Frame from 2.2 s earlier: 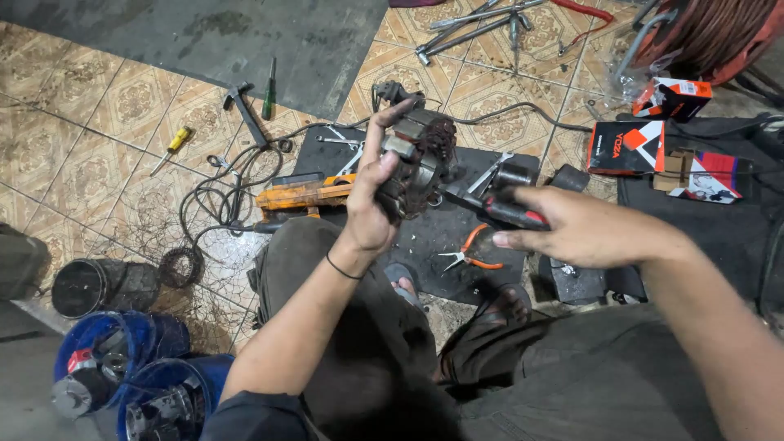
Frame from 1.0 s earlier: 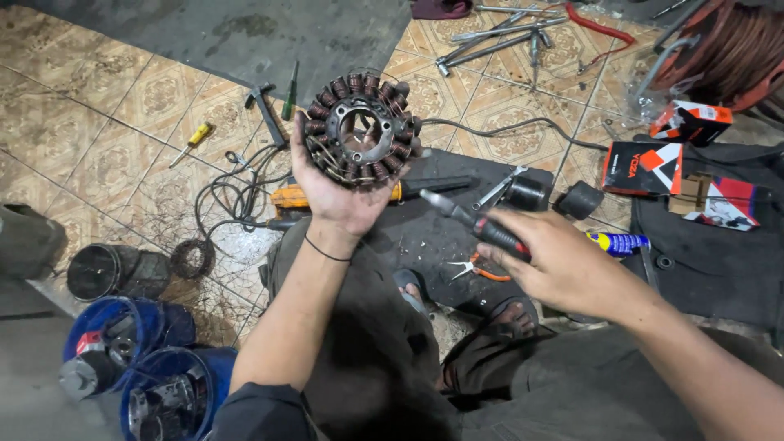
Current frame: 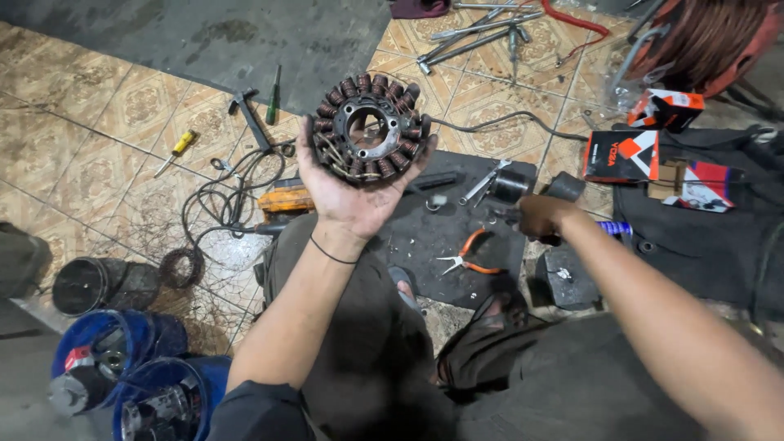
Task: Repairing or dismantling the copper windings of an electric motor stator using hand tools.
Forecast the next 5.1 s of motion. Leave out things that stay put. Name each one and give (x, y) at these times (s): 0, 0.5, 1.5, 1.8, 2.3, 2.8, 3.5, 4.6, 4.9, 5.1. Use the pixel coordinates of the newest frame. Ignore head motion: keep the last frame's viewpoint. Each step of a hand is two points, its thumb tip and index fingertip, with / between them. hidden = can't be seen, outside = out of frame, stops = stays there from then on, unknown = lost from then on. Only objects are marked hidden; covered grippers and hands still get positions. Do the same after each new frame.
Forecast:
copper-wound motor stator: (369, 129) (413, 109) (464, 144) (432, 170) (403, 166) (344, 237) (376, 271) (369, 238) (374, 241) (378, 232)
black and red handled pliers: (505, 217) (525, 217) stops
orange-handled needle-nose pliers: (466, 258) (466, 258) (595, 258) (529, 309) (498, 299) (567, 292) (538, 306) (510, 289) (504, 288) (500, 289)
left hand: (309, 118)/(367, 77) (348, 92)/(413, 55) (383, 118)/(440, 87) (382, 179)/(410, 148) (339, 181)/(369, 154) (268, 234)/(325, 164) (328, 313)/(389, 171) (342, 272)/(351, 141) (359, 281)/(358, 150) (367, 273)/(354, 146)
right hand: (529, 230)/(526, 238) (499, 236)/(499, 237) (596, 282)/(605, 286) (526, 310)/(561, 349) (491, 307)/(519, 353) (562, 315)/(595, 316) (537, 329)/(545, 309) (503, 314)/(510, 300) (506, 314)/(513, 305) (500, 316)/(504, 308)

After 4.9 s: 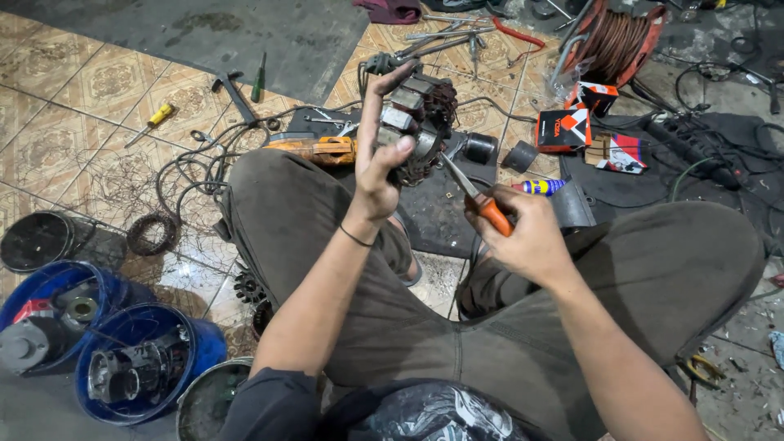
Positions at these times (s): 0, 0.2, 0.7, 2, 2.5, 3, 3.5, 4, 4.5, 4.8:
copper-wound motor stator: (414, 126) (414, 125) (399, 118) (374, 129) (400, 140) (393, 123) (398, 123) (409, 131) (420, 144) (421, 147)
orange-handled needle-nose pliers: (479, 201) (477, 200) (470, 209) (452, 215) (463, 214) (463, 218) (470, 213) (481, 210) (485, 217) (486, 223)
left hand: (406, 150)/(407, 68) (408, 150)/(401, 69) (353, 117)/(377, 90) (332, 158)/(344, 140) (381, 174)/(363, 71) (333, 120)/(366, 101) (370, 125)/(387, 61) (383, 147)/(413, 61) (401, 171)/(440, 79) (381, 172)/(443, 83)
right hand: (481, 222)/(484, 216) (478, 222)/(479, 217) (460, 215)/(471, 226) (443, 234)/(450, 230) (456, 235)/(467, 241) (450, 225)/(467, 239) (472, 232)/(475, 225) (477, 231)/(483, 223) (479, 235)/(493, 247) (479, 243)/(496, 252)

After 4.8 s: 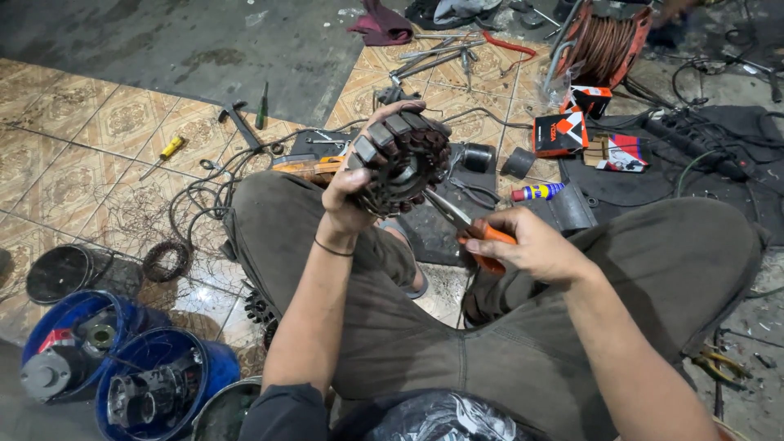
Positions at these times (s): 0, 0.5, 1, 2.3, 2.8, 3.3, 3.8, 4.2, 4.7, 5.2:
copper-wound motor stator: (399, 162) (368, 150) (395, 163) (378, 137) (388, 149) (385, 144) (394, 145) (402, 145) (393, 144) (387, 141)
orange-handled needle-nose pliers: (475, 230) (499, 222) (465, 231) (482, 228) (475, 209) (479, 207) (479, 201) (479, 197) (476, 201) (474, 210)
left hand: (361, 187)/(418, 100) (313, 167)/(346, 145) (368, 187)/(413, 97) (335, 147)/(361, 110) (355, 163)/(397, 79) (353, 150)/(384, 75) (366, 146)/(394, 75) (372, 153)/(389, 119) (343, 120)/(370, 117) (329, 109)/(363, 112)
right hand: (469, 250)/(487, 259) (482, 241)/(500, 255) (460, 247)/(478, 253) (463, 252)/(478, 246) (460, 223)/(476, 224) (476, 216)/(487, 221) (481, 205)/(484, 209) (476, 204)/(484, 202) (464, 216)/(475, 186) (459, 221)/(464, 196)

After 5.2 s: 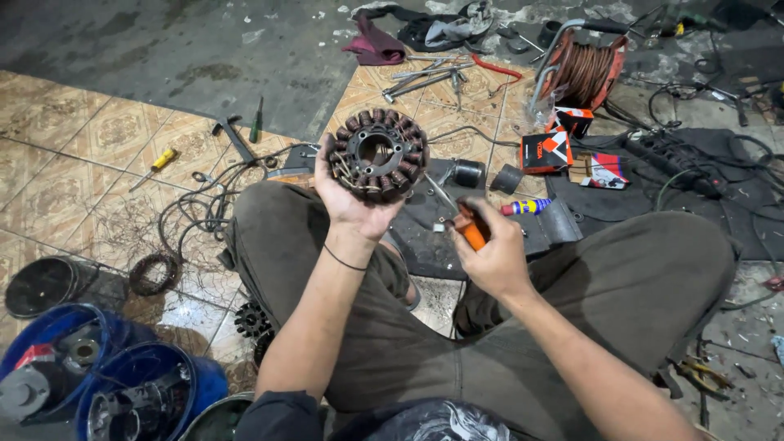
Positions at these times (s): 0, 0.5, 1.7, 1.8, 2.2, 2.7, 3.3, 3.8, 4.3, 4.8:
copper-wound motor stator: (379, 154) (423, 163) (399, 191) (398, 191) (389, 211) (404, 230) (410, 219) (390, 185) (404, 199) (403, 193)
orange-handled needle-nose pliers: (463, 220) (477, 187) (449, 206) (448, 210) (517, 249) (500, 238) (492, 196) (486, 216) (463, 221) (466, 218)
left hand: (322, 123)/(355, 126) (370, 153)/(431, 154) (378, 177)/(402, 138) (380, 177)/(400, 140) (410, 246)/(412, 177) (425, 265)/(424, 200) (418, 260)/(432, 180) (412, 219)/(408, 147) (417, 233)/(423, 165) (421, 223)/(413, 161)
right hand: (449, 231)/(454, 207) (468, 208)/(476, 169) (438, 226)/(444, 192) (440, 229)/(444, 194) (516, 268)/(514, 232) (486, 259)/(489, 220) (478, 211)/(484, 179) (489, 237)/(478, 215) (464, 240)/(455, 207) (447, 236)/(457, 211)

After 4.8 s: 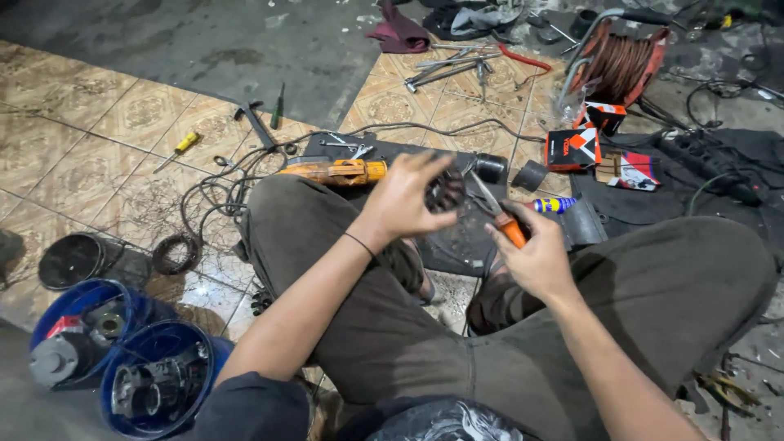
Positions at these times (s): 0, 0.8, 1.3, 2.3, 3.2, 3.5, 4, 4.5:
copper-wound motor stator: (439, 189) (420, 168) (422, 172) (458, 183) (466, 173) (450, 154) (460, 162) (448, 163)
orange-handled needle-nose pliers: (502, 219) (491, 221) (484, 219) (514, 194) (491, 191) (508, 198) (531, 206) (540, 237)
left hand: (455, 221)/(452, 157) (445, 190)/(432, 130) (455, 197)/(444, 136) (442, 193)/(445, 156) (446, 154)/(437, 174) (463, 153)/(416, 139) (492, 183)/(431, 135) (482, 179)/(417, 138)
right hand: (481, 236)/(493, 211) (491, 250)/(484, 222) (486, 243)/(481, 211) (515, 216)/(507, 180) (485, 207)/(489, 177) (498, 214)/(504, 184) (523, 220)/(528, 192) (526, 245)/(538, 226)

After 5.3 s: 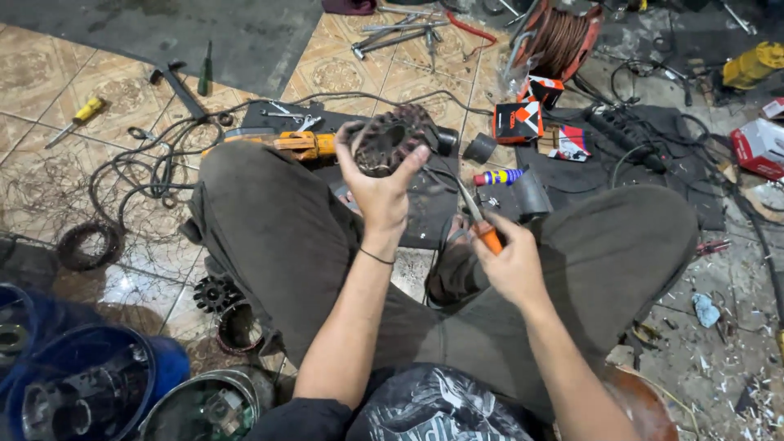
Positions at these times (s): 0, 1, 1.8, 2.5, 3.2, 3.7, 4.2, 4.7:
copper-wound motor stator: (392, 141) (394, 143) (422, 156) (456, 168) (407, 158) (422, 162) (415, 162) (343, 159)
orange-handled needle-nose pliers: (481, 225) (457, 208) (474, 237) (567, 189) (476, 241) (481, 206) (501, 243) (439, 254)
left hand: (426, 150)/(356, 126) (437, 160)/(356, 127) (431, 164)/(392, 138) (485, 203)/(437, 128) (417, 146)/(386, 142) (450, 165)/(399, 146) (455, 215)/(406, 129) (395, 209)/(321, 146)
right hand: (473, 241)/(476, 221) (445, 226)/(448, 222) (454, 236)/(467, 229) (542, 187)/(554, 188) (474, 260)/(465, 248) (470, 222)/(473, 201) (477, 253)/(488, 222) (432, 273)/(431, 257)

